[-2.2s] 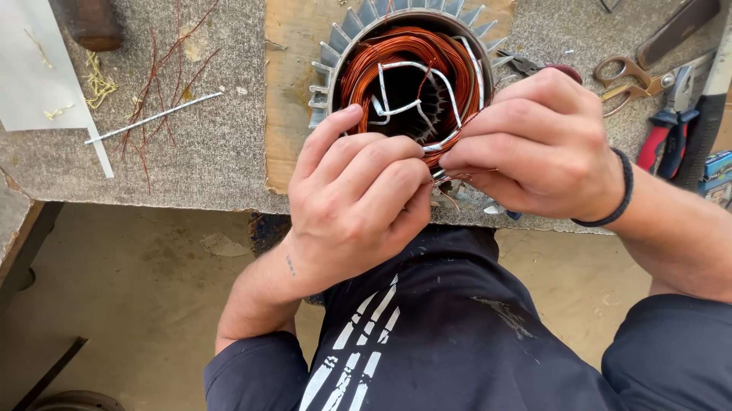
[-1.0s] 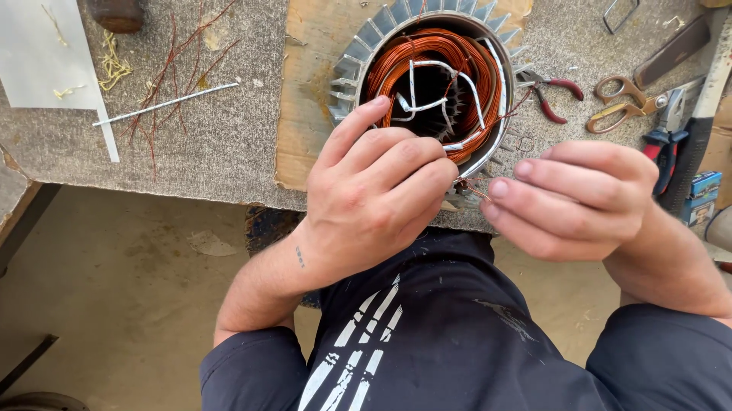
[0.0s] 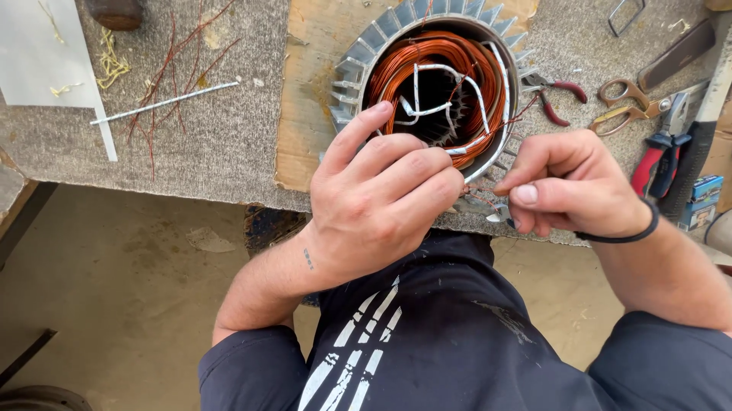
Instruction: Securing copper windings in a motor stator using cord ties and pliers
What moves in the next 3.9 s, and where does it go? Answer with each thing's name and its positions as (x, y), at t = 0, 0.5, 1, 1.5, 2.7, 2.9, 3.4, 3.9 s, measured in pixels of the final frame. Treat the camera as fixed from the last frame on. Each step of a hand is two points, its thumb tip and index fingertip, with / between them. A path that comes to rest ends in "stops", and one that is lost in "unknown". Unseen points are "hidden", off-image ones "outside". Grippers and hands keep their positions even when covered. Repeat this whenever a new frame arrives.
left hand: (438, 166)/(449, 182) (441, 168)/(451, 183) (408, 170)/(451, 169) (428, 179)/(443, 174) (446, 205)/(439, 203) (449, 202)/(437, 196) (410, 208)/(404, 176) (304, 223)/(312, 207)
right hand: (515, 195)/(503, 191) (511, 218)/(488, 199) (487, 176)/(467, 159) (449, 174)/(458, 160) (551, 181)/(532, 164) (525, 185)/(511, 158) (532, 182)/(555, 157) (560, 160)/(561, 154)

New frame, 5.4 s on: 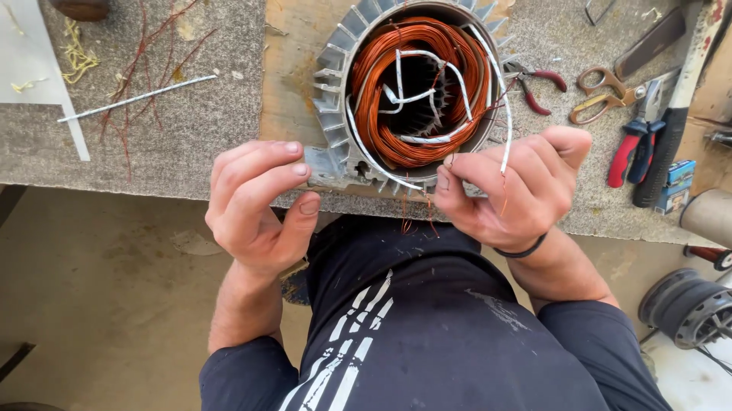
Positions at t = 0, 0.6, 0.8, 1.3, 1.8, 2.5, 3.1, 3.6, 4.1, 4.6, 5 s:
blue-handled side cutters: (506, 193) (506, 193) (506, 193) (506, 193) (506, 193) (506, 193) (506, 193) (605, 43) outside outside outside
left hand: (308, 193)/(302, 171) (443, 184)/(442, 146) (456, 183)/(455, 171) (417, 172)/(406, 161) (401, 176)/(391, 162) (432, 179)/(426, 148) outside outside outside outside outside
right hand: (450, 167)/(451, 168) (446, 176)/(453, 160) (465, 191)/(445, 188) (535, 186)/(502, 169) (529, 203)/(495, 186) (559, 220)/(546, 222) (507, 215)/(521, 152) (580, 71)/(590, 28) outside outside outside

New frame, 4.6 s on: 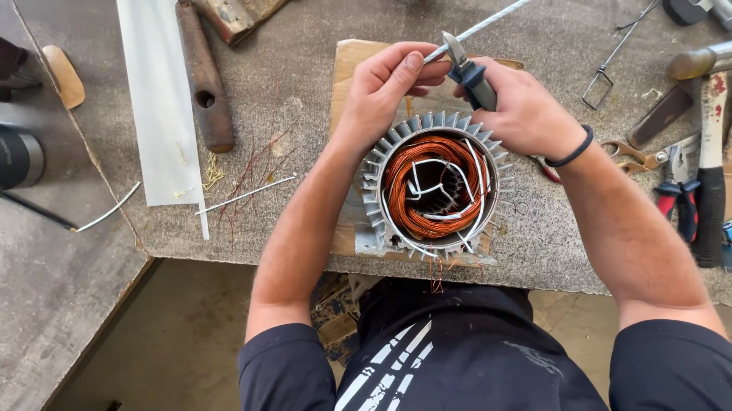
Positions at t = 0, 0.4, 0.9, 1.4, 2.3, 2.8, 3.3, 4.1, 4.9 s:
blue-handled side cutters: (471, 78) (475, 75) (462, 81) (465, 86) (469, 95) (491, 123) (502, 145) stops
long white insulating sleeve: (483, 24) (463, 28) (456, 31) (464, 37) (464, 40) (462, 91) stops
short white sleeve piece: hidden hidden hidden hidden hidden (332, 164) (458, 353) (497, 303) (417, 198)
left hand: (418, 59)/(437, 51) (415, 56)/(435, 47) (416, 69)/(431, 56) (419, 77)/(436, 65) (414, 81)/(430, 72) (315, 170)/(323, 158) (448, 374)/(444, 362) (436, 280)/(446, 257) (395, 214)/(405, 188)
right hand: (482, 115)/(458, 83) (480, 110)/(464, 88) (474, 119)/(451, 88) (469, 125)/(459, 102) (469, 109)/(473, 105) (492, 148)/(494, 91) (475, 368)/(468, 347) (517, 310)/(523, 300) (426, 146)/(427, 170)

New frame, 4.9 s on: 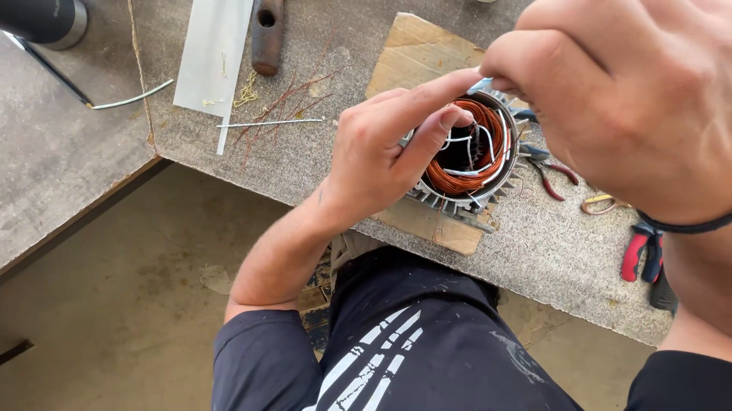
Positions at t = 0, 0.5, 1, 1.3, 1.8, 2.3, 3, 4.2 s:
short white sleeve piece: (483, 86) (487, 90) (473, 94) (453, 117) (449, 131) (449, 128) (444, 134) hidden
left hand: (449, 113)/(473, 76) (451, 115)/(477, 80) (456, 118)/(467, 88) (431, 140)/(438, 132) (443, 138)/(447, 122) (428, 127)/(437, 124) (441, 144)/(446, 113) (447, 136)/(454, 137)
right hand: (514, 24)/(502, 57) (503, 36)/(505, 67) (488, 54)/(485, 69) (487, 70)/(471, 95) (464, 88)/(490, 121) (480, 83)/(502, 125) (471, 113)/(473, 122) (584, 103)/(564, 87)

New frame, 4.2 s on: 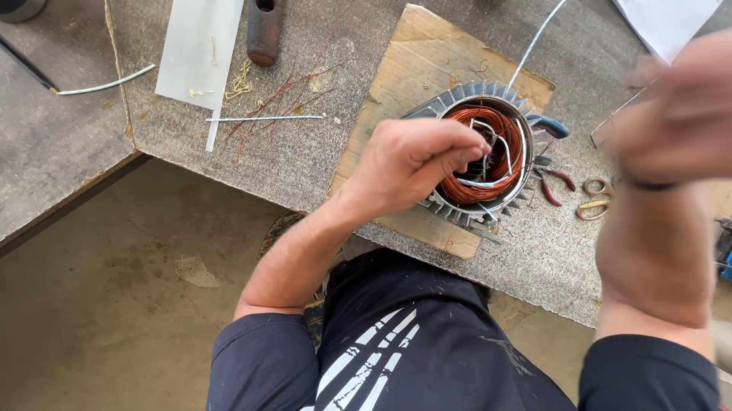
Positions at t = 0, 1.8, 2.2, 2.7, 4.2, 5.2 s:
red-handled needle-nose pliers: (552, 182) (552, 182) (552, 182) (552, 182) (516, 262) (513, 219)
left hand: (477, 146)/(483, 146) (489, 164)/(496, 158) (467, 171)/(495, 164) (526, 218)/(553, 210) (531, 207)/(521, 200) (511, 197)/(500, 196)
right hand: (608, 116)/(589, 97) (620, 293)/(566, 303) (511, 253)/(517, 254) (501, 225)/(502, 236) (522, 254)/(533, 259) (527, 203)/(534, 234)

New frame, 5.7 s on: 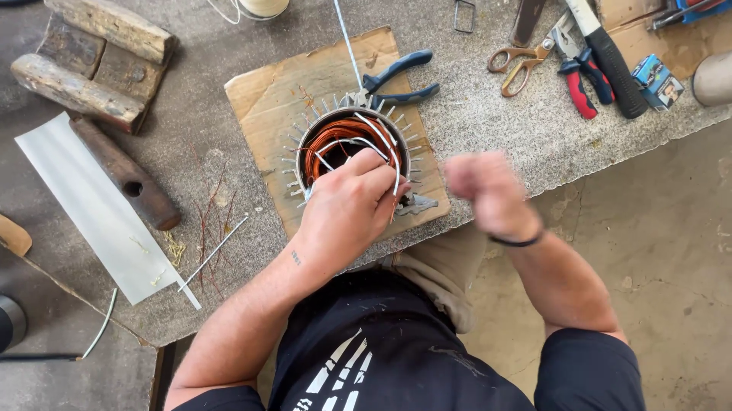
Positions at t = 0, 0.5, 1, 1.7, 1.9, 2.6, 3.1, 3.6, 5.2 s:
red-handled needle-nose pliers: (431, 179) (431, 181) (480, 140) (465, 185) (592, 143) (610, 157) (422, 117) (479, 130) (459, 114)
left hand: (401, 185)/(390, 193) (398, 187)/(383, 195) (405, 184)/(388, 193) (401, 186)/(385, 199) (400, 187)/(386, 200) (398, 188)/(384, 202) (399, 175)/(377, 182) (399, 165)/(382, 156) (442, 133)/(426, 128)
right hand: (464, 183)/(472, 193) (408, 188)/(452, 186) (464, 162)/(489, 131) (468, 218)/(488, 168) (537, 164)/(580, 114) (570, 158)/(560, 135) (399, 157)/(454, 109) (443, 156)/(487, 124) (447, 129)/(465, 124)

